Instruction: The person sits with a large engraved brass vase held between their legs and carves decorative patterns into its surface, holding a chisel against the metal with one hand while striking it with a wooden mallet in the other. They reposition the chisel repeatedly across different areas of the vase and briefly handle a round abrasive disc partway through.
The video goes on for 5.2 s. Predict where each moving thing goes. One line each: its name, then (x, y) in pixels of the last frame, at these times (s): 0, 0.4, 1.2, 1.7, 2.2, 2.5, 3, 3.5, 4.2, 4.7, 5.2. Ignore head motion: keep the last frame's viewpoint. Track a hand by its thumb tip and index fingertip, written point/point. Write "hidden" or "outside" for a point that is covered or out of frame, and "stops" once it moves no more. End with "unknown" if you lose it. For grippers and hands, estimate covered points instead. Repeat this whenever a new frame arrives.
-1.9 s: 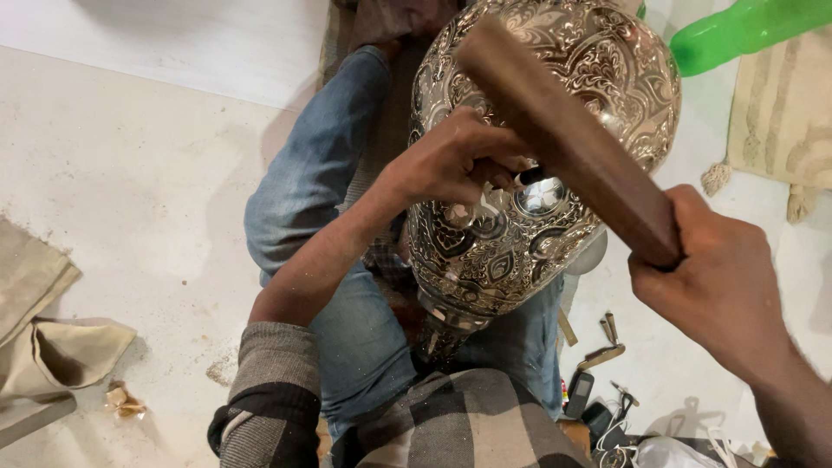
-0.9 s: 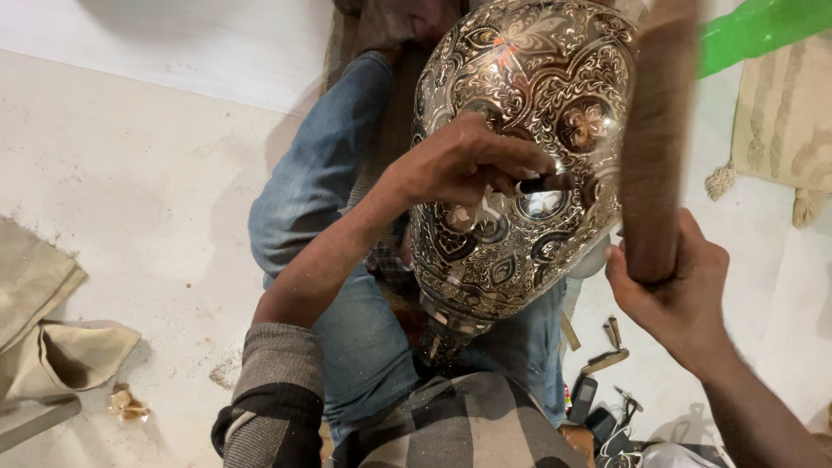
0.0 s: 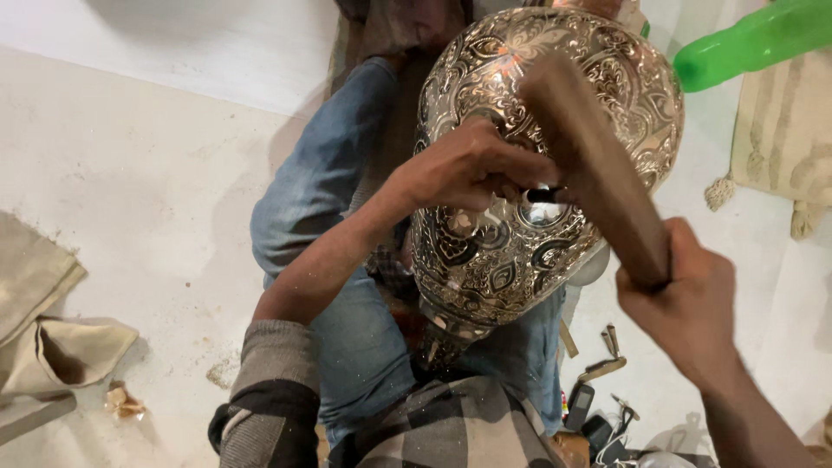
wooden mallet stick: (598, 169) (592, 155) (632, 139) (695, 125) (658, 128) (597, 155) (672, 145) (705, 149) (786, 186) (775, 141) (707, 123)
small black-handled chisel: (542, 196) (540, 190) (546, 178) (545, 181) (546, 184) (542, 185) (546, 187) (547, 188) (553, 165) (550, 172) (546, 173)
left hand: (504, 188)/(557, 172) (506, 185)/(553, 166) (505, 181)/(559, 157) (502, 184)/(556, 158) (500, 191)/(558, 156) (505, 182)/(553, 163) (492, 182)/(557, 160) (505, 174)/(556, 166) (509, 169)/(556, 144) (505, 180)/(560, 150) (500, 178)/(545, 151)
right hand: (625, 269)/(652, 248) (640, 269)/(658, 246) (606, 260)/(634, 245) (630, 243)/(651, 223) (634, 243)/(663, 226) (636, 260)/(658, 238) (641, 247)/(673, 240) (636, 252)/(660, 242) (664, 226)/(693, 214) (645, 222)/(669, 213) (645, 242)/(664, 222)

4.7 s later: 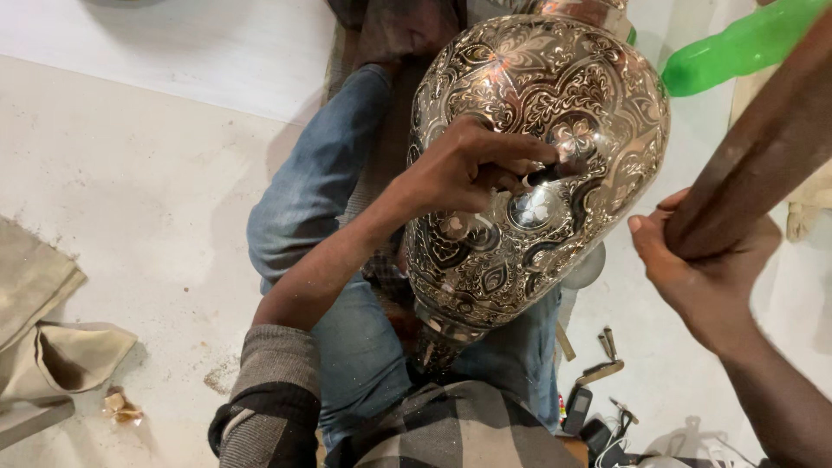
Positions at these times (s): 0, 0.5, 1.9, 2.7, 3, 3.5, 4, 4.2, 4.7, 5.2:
wooden mallet stick: (761, 143) (694, 126) (608, 131) (521, 145) (562, 114) (536, 136) (532, 128) (526, 147) (560, 129) (595, 135)
small black-handled chisel: (542, 175) (539, 176) (501, 169) (493, 181) (499, 175) (501, 175) (500, 180) (500, 184) (505, 185) (509, 189)
left hand: (499, 183)/(551, 154) (494, 182)/(537, 155) (469, 174)/(504, 146) (462, 176)/(491, 137) (472, 178)/(502, 149) (467, 178)/(503, 148) (459, 184)/(503, 150) (458, 187)/(505, 152) (459, 190)/(509, 158) (460, 197)/(515, 166)
right hand: (636, 224)/(659, 215) (637, 243)/(655, 224) (619, 251)/(650, 208) (635, 261)/(651, 229) (632, 241)/(652, 211) (640, 259)/(657, 228) (623, 255)/(639, 214) (630, 260)/(640, 223) (622, 241)/(649, 210) (619, 242)/(640, 217)

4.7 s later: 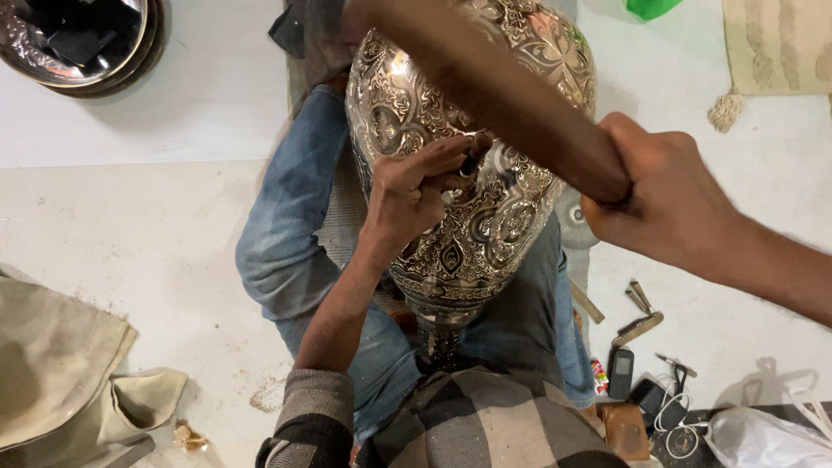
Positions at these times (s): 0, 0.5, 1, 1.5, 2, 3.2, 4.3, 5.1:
wooden mallet stick: (494, 94) (533, 88) (526, 73) (482, 81) (496, 84) (517, 33) (537, 38) (510, 81)
small black-handled chisel: (469, 161) (474, 164) (470, 149) (472, 149) (460, 134) (464, 129) (479, 130) (497, 134)
left hand: (429, 178)/(463, 134) (431, 184)/(470, 140) (434, 161)/(459, 122) (434, 173)/(463, 127) (441, 153)/(454, 108) (448, 144)/(459, 101) (449, 151)/(471, 109) (457, 157)/(490, 109)
right hand: (587, 188)/(606, 149) (587, 190)/(602, 158) (602, 178)/(615, 146) (609, 181)/(613, 130) (602, 190)/(606, 151) (588, 143)/(604, 93) (600, 143)/(629, 106) (651, 172)/(663, 132)

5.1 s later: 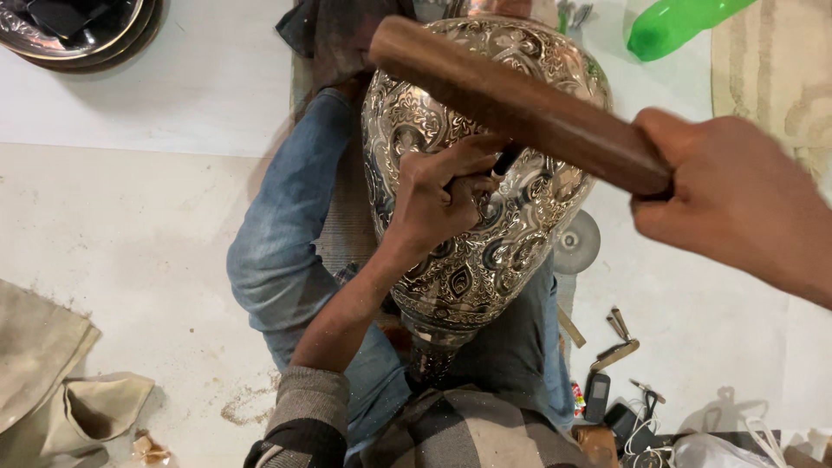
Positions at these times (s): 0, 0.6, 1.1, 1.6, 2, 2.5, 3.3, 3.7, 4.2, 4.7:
wooden mallet stick: (520, 109) (538, 96) (675, 196) (638, 270) (631, 271) (710, 269) (716, 235) (733, 273) (678, 252) (724, 331)
small black-handled chisel: (504, 160) (511, 158) (286, 198) (414, 163) (574, 197) (577, 230) (576, 237) (574, 238) (570, 240) (568, 247)
left hand: (462, 177)/(501, 135) (473, 171)/(506, 135) (305, 219)/(284, 193) (419, 181)/(409, 129) (530, 194)/(571, 192) (529, 206)/(576, 216) (535, 203)/(580, 219) (528, 211)/(564, 224) (528, 209)/(565, 230) (530, 208)/(565, 237)
right hand: (649, 211)/(663, 174) (640, 200)/(649, 160) (583, 258)/(596, 259) (558, 314)/(570, 306) (557, 322)/(571, 318) (585, 307)/(601, 304) (612, 287)/(651, 280) (603, 292)/(634, 292) (599, 289)/(622, 293) (598, 296)/(623, 296)

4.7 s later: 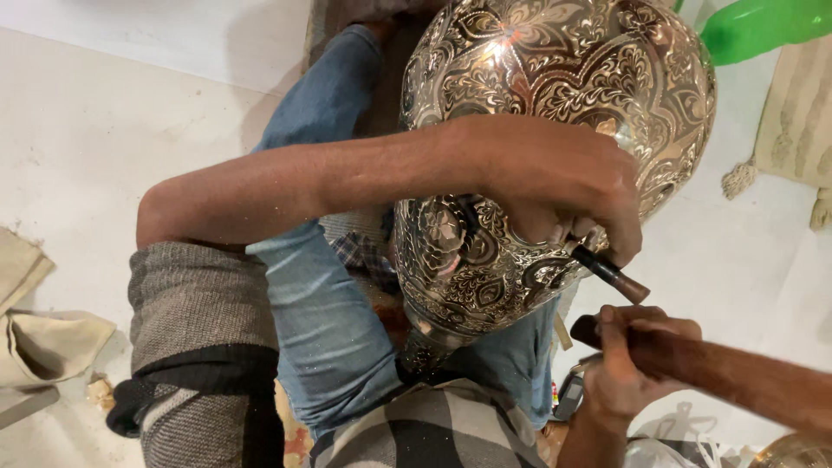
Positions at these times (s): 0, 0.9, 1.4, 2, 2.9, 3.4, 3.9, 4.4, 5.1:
wooden mallet stick: (728, 374) (726, 359) (685, 337) (674, 346) (701, 389) (692, 385) (693, 389) (636, 288) (660, 311)
small black-handled chisel: (603, 270) (600, 283) (598, 285) (595, 286) (592, 274) (594, 272) (589, 270) (622, 259) (600, 273)
left hand: (569, 218)/(603, 260) (564, 225)/(600, 268) (571, 225)/(586, 260) (571, 233)/(591, 279) (556, 231)/(585, 255) (553, 230)/(587, 252) (551, 227)/(580, 249) (564, 227)/(624, 240) (566, 227)/(591, 257)
right hand: (605, 312)/(631, 318) (596, 310)/(630, 317) (589, 315)/(614, 319) (590, 312)/(619, 322) (584, 305)/(620, 317) (578, 319)/(608, 330) (574, 306)/(601, 312) (539, 314)/(561, 312) (557, 314)/(580, 315)

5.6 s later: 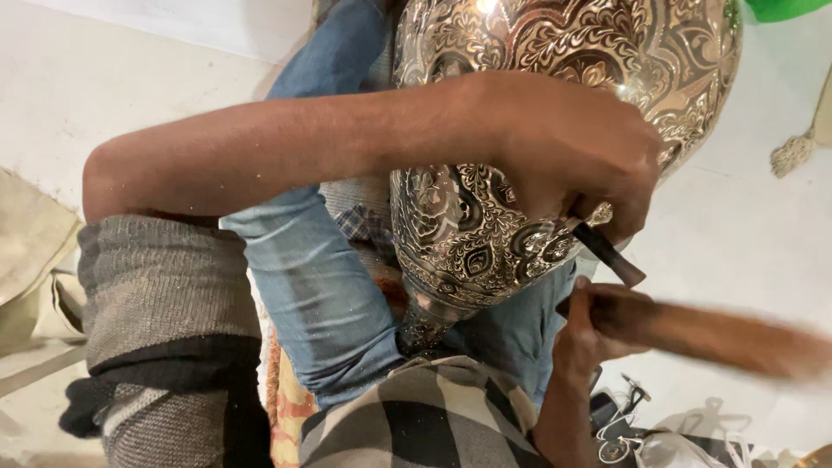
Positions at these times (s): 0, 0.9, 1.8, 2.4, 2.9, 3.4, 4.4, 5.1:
wooden mallet stick: (709, 335) (714, 309) (707, 281) (705, 283) (710, 323) (710, 312) (686, 288) (572, 282)
small black-handled chisel: (603, 251) (609, 246) (610, 244) (608, 243) (611, 242) (608, 245) (604, 248) (449, 127)
left hand: (572, 202)/(591, 232) (581, 194)/(606, 223) (582, 197)/(605, 229) (576, 186)/(601, 227) (581, 181)/(601, 221) (579, 184)/(595, 222) (579, 185)/(594, 233) (443, 152)/(458, 117)
right hand: (581, 280)/(602, 291) (593, 283)/(618, 298) (587, 280)/(642, 289) (580, 275)/(626, 280) (584, 266)/(626, 279) (587, 274)/(618, 286) (585, 269)/(624, 273) (525, 308)/(536, 298)

